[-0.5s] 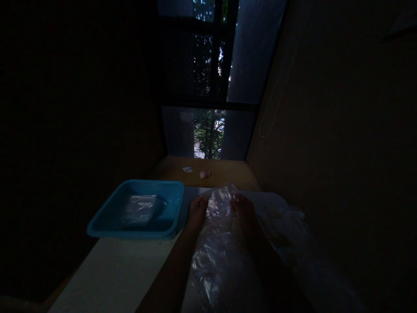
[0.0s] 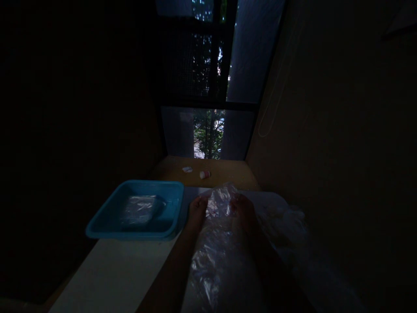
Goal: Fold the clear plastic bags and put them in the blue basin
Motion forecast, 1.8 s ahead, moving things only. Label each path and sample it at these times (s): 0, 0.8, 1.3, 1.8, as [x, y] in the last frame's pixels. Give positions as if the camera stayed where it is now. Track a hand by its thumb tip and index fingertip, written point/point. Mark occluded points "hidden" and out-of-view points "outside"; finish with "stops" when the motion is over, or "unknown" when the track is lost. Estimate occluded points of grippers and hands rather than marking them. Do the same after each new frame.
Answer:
right hand: [233, 200]/[234, 207] [235, 196]/[233, 192] [233, 199]/[231, 197] [232, 199]/[232, 192]

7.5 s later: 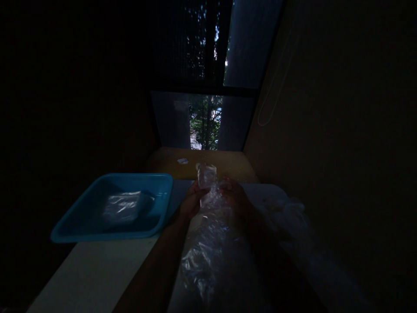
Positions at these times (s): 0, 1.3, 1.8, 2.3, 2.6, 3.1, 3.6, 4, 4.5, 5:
clear plastic bag: [210, 187] [212, 197] [210, 195] [209, 196] [211, 192] stops
left hand: [211, 189]/[209, 176] [205, 181]/[208, 180] [202, 180]/[204, 181] [197, 177]/[200, 179] [209, 185]/[210, 182] [208, 187]/[208, 178] [208, 188]/[207, 177] [209, 190]/[208, 178] [207, 188]/[206, 177] [206, 187]/[205, 176]
right hand: [221, 190]/[222, 179] [217, 192]/[218, 180] [215, 195]/[216, 180] [212, 202]/[213, 182] [216, 194]/[217, 179] [225, 183]/[222, 183] stops

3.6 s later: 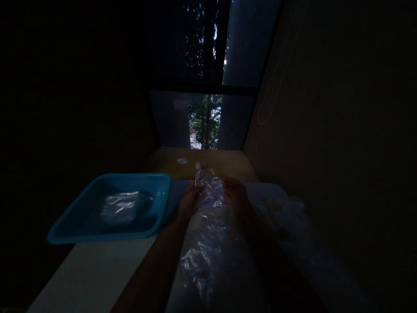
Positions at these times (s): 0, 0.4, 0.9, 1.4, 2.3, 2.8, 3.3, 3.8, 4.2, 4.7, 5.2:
left hand: [207, 187]/[206, 176] [208, 189]/[207, 178] [206, 188]/[205, 177] [205, 187]/[204, 175] [205, 187]/[204, 175] [203, 188]/[201, 174] [199, 185]/[194, 171] [204, 184]/[204, 175] [199, 178]/[203, 172] [196, 178]/[205, 172] [192, 177]/[201, 169]
right hand: [223, 185]/[223, 182] [221, 185]/[222, 182] [222, 183]/[221, 182] [222, 184]/[222, 180] [219, 190]/[223, 177] [218, 189]/[223, 176] [217, 188]/[219, 178] [219, 190]/[222, 175] [217, 188]/[220, 176] [219, 188]/[224, 173] [217, 187]/[217, 180]

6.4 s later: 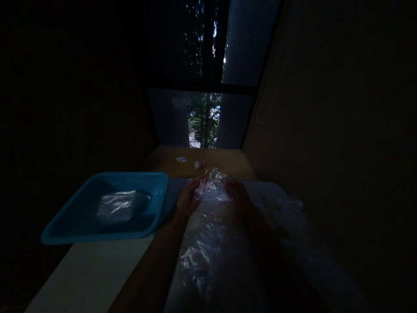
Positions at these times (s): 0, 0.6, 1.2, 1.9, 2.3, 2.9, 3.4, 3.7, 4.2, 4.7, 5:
left hand: [201, 182]/[202, 172] [200, 184]/[199, 171] [199, 184]/[198, 172] [203, 183]/[214, 184] [217, 199]/[216, 201] [211, 184]/[212, 186] [210, 185]/[209, 189] [210, 186]/[210, 186] [209, 188]/[211, 185] [205, 193]/[208, 192] [205, 192]/[205, 193]
right hand: [224, 185]/[228, 191] [226, 182]/[224, 184] [221, 193]/[227, 191] [224, 191]/[221, 178] [224, 190]/[220, 179] [216, 190]/[219, 193] [218, 187]/[219, 190] [218, 185]/[221, 191] [219, 186]/[219, 189] [223, 187]/[221, 189] [224, 183]/[219, 179]

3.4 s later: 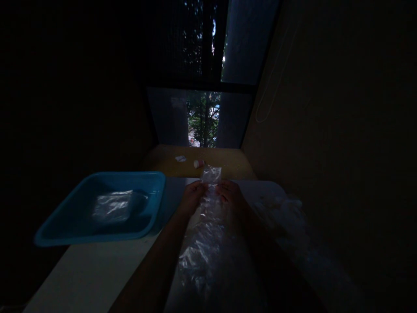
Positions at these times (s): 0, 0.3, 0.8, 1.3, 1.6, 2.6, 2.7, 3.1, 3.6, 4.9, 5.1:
left hand: [208, 185]/[208, 189] [208, 186]/[209, 186] [207, 188]/[209, 184] [203, 193]/[206, 191] [204, 192]/[204, 193] [205, 181]/[204, 185] stops
right hand: [216, 186]/[218, 190] [217, 185]/[219, 191] [218, 186]/[218, 189] [222, 186]/[220, 188] [223, 182]/[218, 178] [220, 182]/[224, 193] [220, 182]/[225, 193] [220, 183]/[223, 193] [218, 185]/[220, 191] stops

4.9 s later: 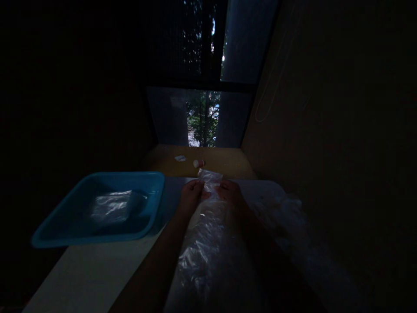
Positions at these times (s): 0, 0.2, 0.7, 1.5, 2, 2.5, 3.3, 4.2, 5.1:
clear plastic bag: [210, 184] [211, 185] [210, 184] [210, 184] [210, 185] [210, 187] [215, 182] [194, 179] [92, 219]
blue plastic basin: [108, 208] [108, 208] [108, 208] [108, 208] [108, 208] [108, 208] [108, 208] [108, 208] [130, 210]
left hand: [206, 182]/[204, 186] [205, 181]/[204, 186] [205, 181]/[204, 188] [205, 181]/[203, 188] [205, 181]/[203, 188] [205, 183]/[202, 190] [209, 178]/[208, 190] [138, 166]/[144, 166] [74, 225]/[76, 224]
right hand: [215, 187]/[218, 190] [216, 186]/[218, 189] [216, 186]/[219, 192] [218, 185]/[221, 192] [216, 186]/[219, 192] [216, 188]/[218, 192] [223, 173]/[226, 179] [207, 175]/[214, 179] [114, 203]/[118, 201]

